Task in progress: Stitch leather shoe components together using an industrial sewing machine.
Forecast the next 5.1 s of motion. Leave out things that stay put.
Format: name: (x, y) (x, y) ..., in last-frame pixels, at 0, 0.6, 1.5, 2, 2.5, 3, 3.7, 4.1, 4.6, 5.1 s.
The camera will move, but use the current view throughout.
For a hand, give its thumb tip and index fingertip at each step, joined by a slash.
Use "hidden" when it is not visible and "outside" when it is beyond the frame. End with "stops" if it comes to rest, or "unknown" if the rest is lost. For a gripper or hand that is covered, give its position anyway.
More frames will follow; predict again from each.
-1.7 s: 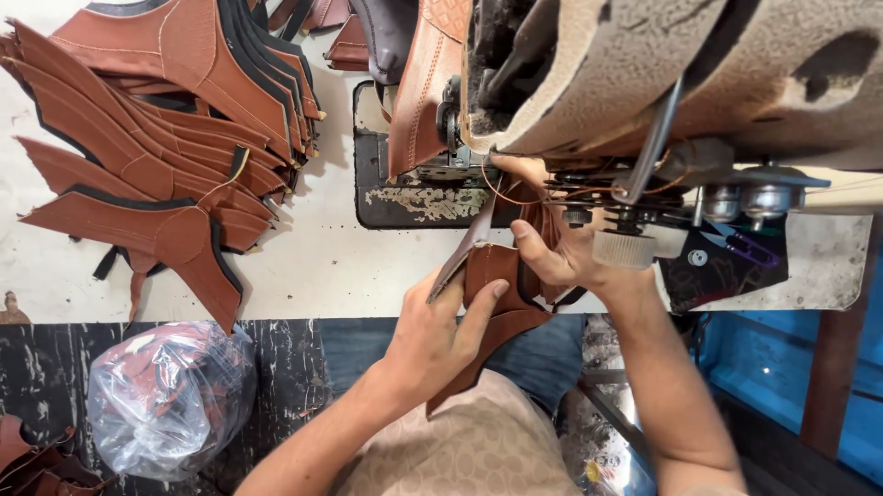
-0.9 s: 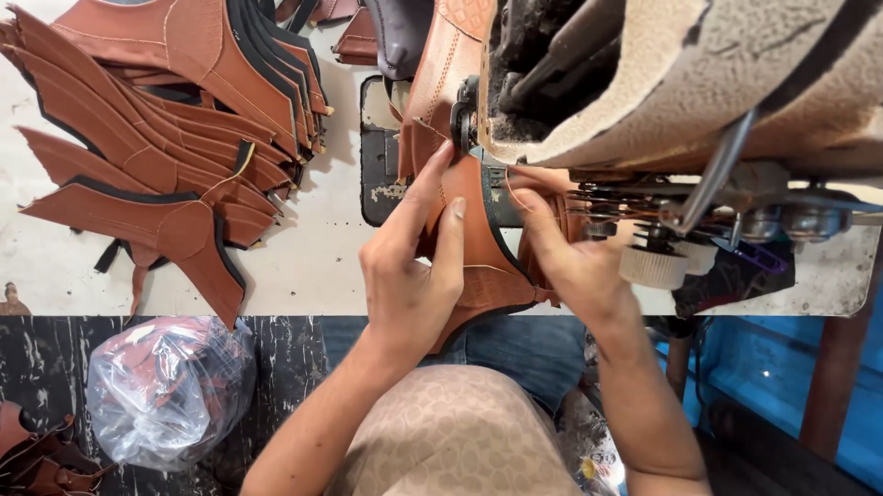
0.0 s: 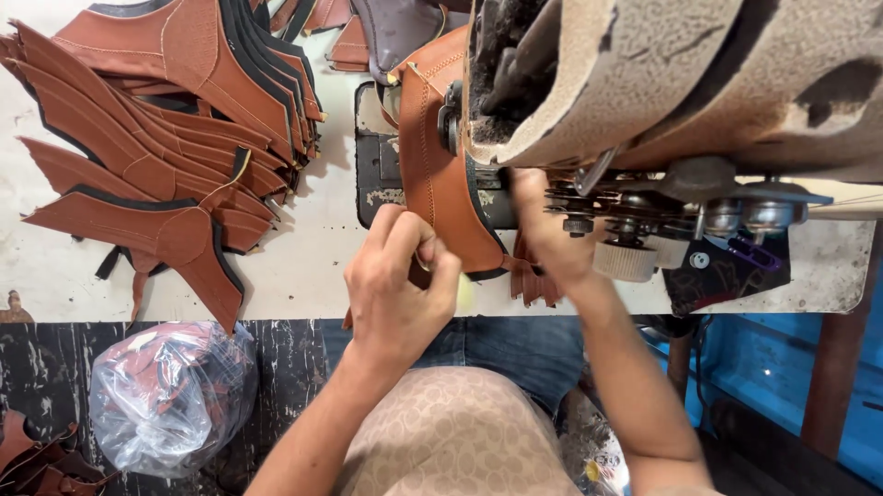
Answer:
brown leather shoe upper: (450, 220) (455, 229) (439, 218) (440, 159) (436, 107) (398, 159) (407, 131) (437, 82) (456, 53) (435, 31)
brown leather shoe upper: hidden hidden hidden hidden hidden hidden hidden hidden (600, 290) (468, 259)
left hand: (440, 242)/(426, 249) (426, 251)/(433, 233) (414, 233)/(418, 205) (413, 147)/(419, 120) (409, 98)/(406, 86) (419, 203)/(414, 191) (446, 230)/(384, 165) (426, 206)/(398, 136) (424, 167)/(404, 112) (441, 228)/(418, 165)
right hand: (524, 185)/(524, 160) (614, 200)/(661, 170) (478, 194)/(473, 175) (476, 195)/(474, 175) (493, 194)/(483, 167) (511, 193)/(508, 174) (479, 195)/(468, 177) (522, 193)/(516, 172) (601, 213)/(625, 195) (486, 204)/(490, 175)

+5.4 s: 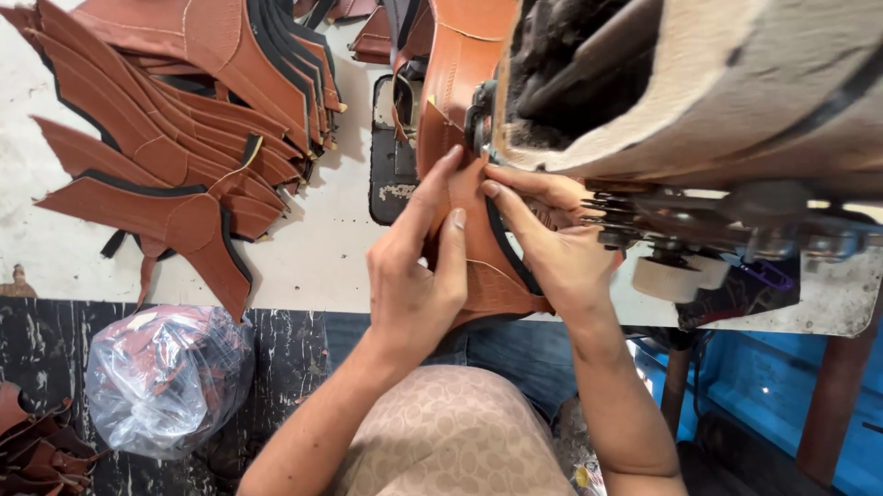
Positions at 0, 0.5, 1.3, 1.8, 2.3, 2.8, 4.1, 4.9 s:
brown leather shoe upper: (479, 262) (468, 206) (470, 149) (468, 106) (419, 137) (426, 170) (472, 42) (479, 32)
brown leather shoe upper: hidden hidden hidden hidden hidden hidden (582, 309) (479, 250)
left hand: (454, 215)/(447, 149) (461, 248)/(444, 238) (440, 141)/(444, 114) (442, 96)/(444, 81) (415, 170)/(415, 158) (447, 214)/(437, 194) (439, 182)/(424, 113) (458, 200)/(453, 150)
right hand: (498, 192)/(494, 166) (502, 191)/(495, 175) (501, 191)/(498, 170) (515, 203)/(503, 168) (538, 196)/(528, 171) (495, 197)/(492, 174) (607, 233)/(663, 201) (498, 190)/(497, 167)

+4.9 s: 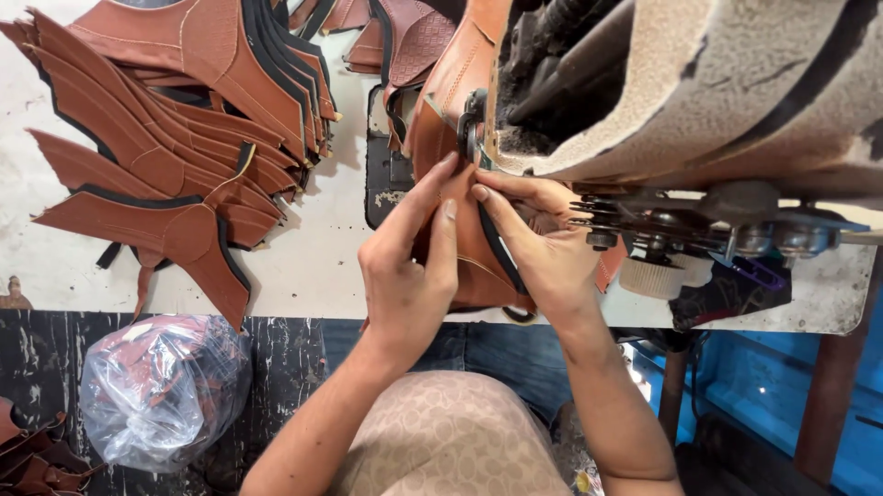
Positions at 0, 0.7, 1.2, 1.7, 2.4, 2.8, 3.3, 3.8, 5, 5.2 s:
brown leather shoe upper: (472, 255) (456, 203) (462, 145) (447, 111) (429, 171) (441, 130) (464, 73) (477, 33) stops
brown leather shoe upper: hidden hidden hidden hidden hidden hidden hidden (539, 270) (464, 214) (461, 215)
left hand: (450, 207)/(444, 159) (418, 217)/(427, 186) (428, 137)/(438, 116) (409, 124)/(418, 113) (458, 229)/(449, 195) (464, 247)/(406, 181) (436, 212)/(410, 136) (440, 212)/(422, 156) (454, 254)/(436, 249) (429, 236)/(434, 207)
right hand: (489, 197)/(487, 175) (491, 198)/(484, 180) (488, 206)/(489, 185) (525, 209)/(511, 177) (497, 200)/(492, 178) (495, 204)/(489, 180) (625, 203)/(601, 199) (543, 250)/(583, 218) (494, 199)/(488, 180) (493, 199)/(487, 182)

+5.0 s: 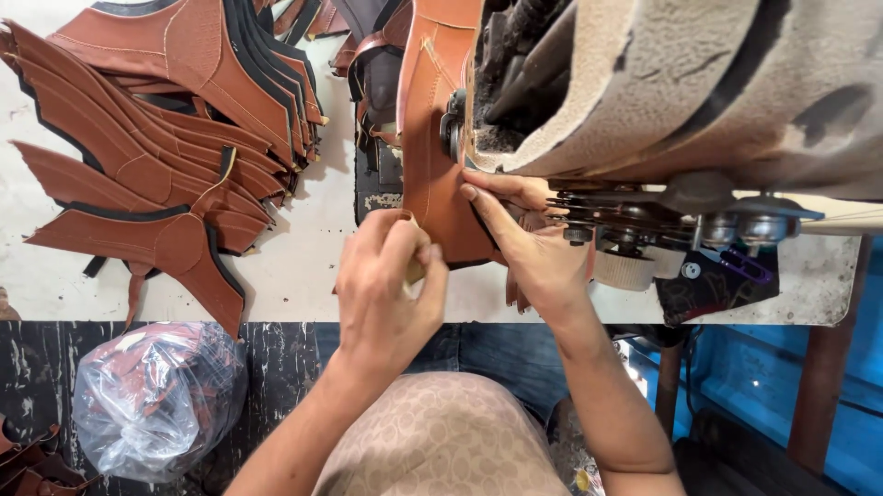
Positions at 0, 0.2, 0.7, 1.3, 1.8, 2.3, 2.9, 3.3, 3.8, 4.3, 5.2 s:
brown leather shoe upper: (447, 209) (443, 210) (448, 150) (418, 126) (416, 168) (436, 122) (445, 72) (450, 61) stops
brown leather shoe upper: hidden hidden hidden hidden hidden hidden (579, 281) (550, 289) (469, 270) (459, 230) (441, 181)
left hand: (441, 250)/(422, 245) (414, 232)/(418, 202) (414, 141)/(430, 111) (398, 139)/(405, 129) (451, 226)/(437, 173) (452, 250)/(400, 184) (415, 170)/(404, 90) (437, 231)/(431, 192) (441, 218)/(424, 149) (452, 219)/(431, 192) (423, 172)/(415, 145)
right hand: (479, 194)/(474, 174) (479, 194)/(473, 177) (478, 194)/(473, 173) (518, 198)/(504, 170) (480, 201)/(479, 176) (485, 199)/(481, 174) (639, 222)/(622, 207) (624, 280)/(567, 242) (484, 205)/(483, 183) (480, 197)/(471, 181) (483, 200)/(472, 180)

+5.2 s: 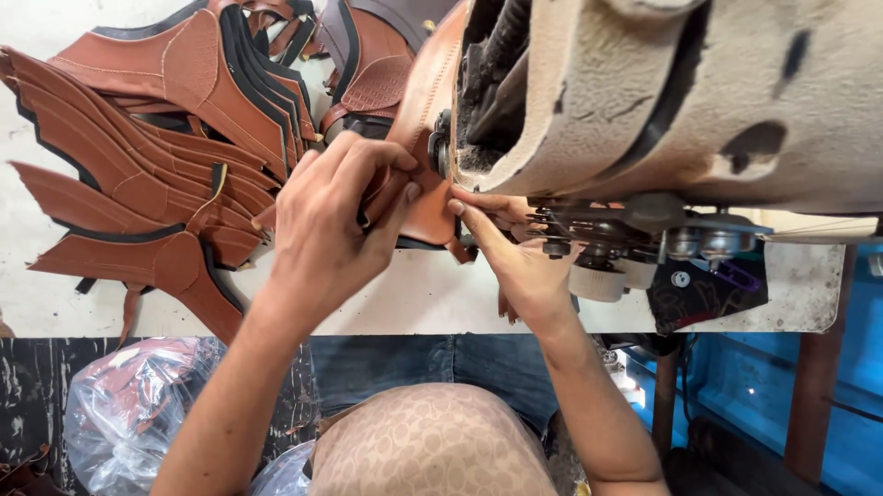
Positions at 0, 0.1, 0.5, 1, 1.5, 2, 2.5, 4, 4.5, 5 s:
brown leather shoe upper: (425, 193) (428, 182) (426, 114) (393, 127) (351, 186) (393, 189) (414, 127) (378, 52) stops
brown leather shoe upper: hidden hidden hidden hidden hidden hidden hidden (440, 271) (428, 233) (414, 183)
left hand: (406, 185)/(397, 159) (410, 171)/(405, 146) (418, 120)/(412, 88) (380, 143)/(372, 129) (380, 216)/(371, 202) (430, 254)/(381, 198) (425, 255)/(379, 189) (412, 223)/(404, 168) (398, 265)/(389, 257) (386, 183)/(383, 165)
right hand: (468, 211)/(457, 191) (467, 209)/(460, 189) (464, 223)/(461, 196) (517, 222)/(517, 185) (471, 212)/(468, 188) (469, 216)/(461, 200) (473, 214)/(465, 195) (459, 210)/(456, 187) stops

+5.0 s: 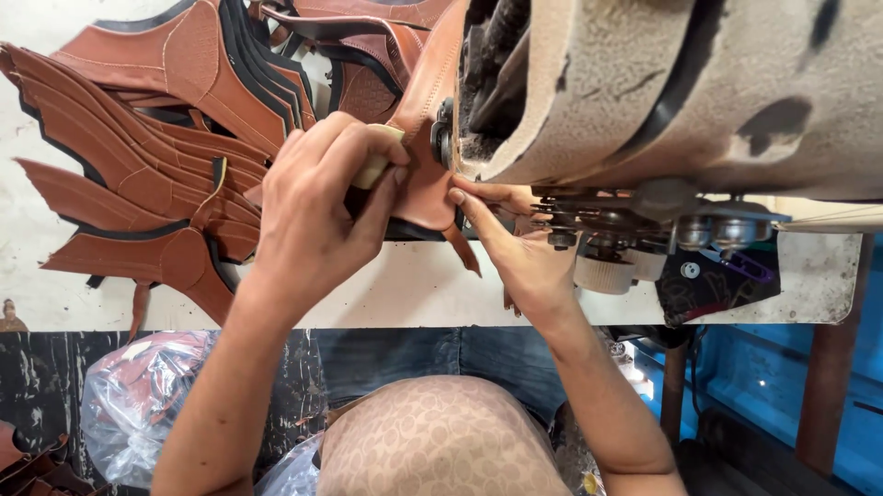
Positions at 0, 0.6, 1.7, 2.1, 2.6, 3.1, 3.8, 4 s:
brown leather shoe upper: (421, 172) (419, 118) (411, 140) (419, 95) (423, 63) (423, 63) hidden hidden
brown leather shoe upper: hidden hidden hidden hidden (515, 284) (456, 264) (437, 212) (434, 198)
left hand: (392, 172)/(389, 154) (393, 123)/(387, 115) (438, 228)/(377, 162) (413, 208)/(380, 138) (422, 220)/(403, 167) (422, 222)/(412, 163) (408, 241)/(411, 209) (401, 201)/(405, 171)
right hand: (467, 199)/(461, 181) (488, 213)/(482, 195) (472, 205)/(465, 185) (538, 197)/(532, 183) (543, 243)/(545, 227) (470, 201)/(466, 177) stops

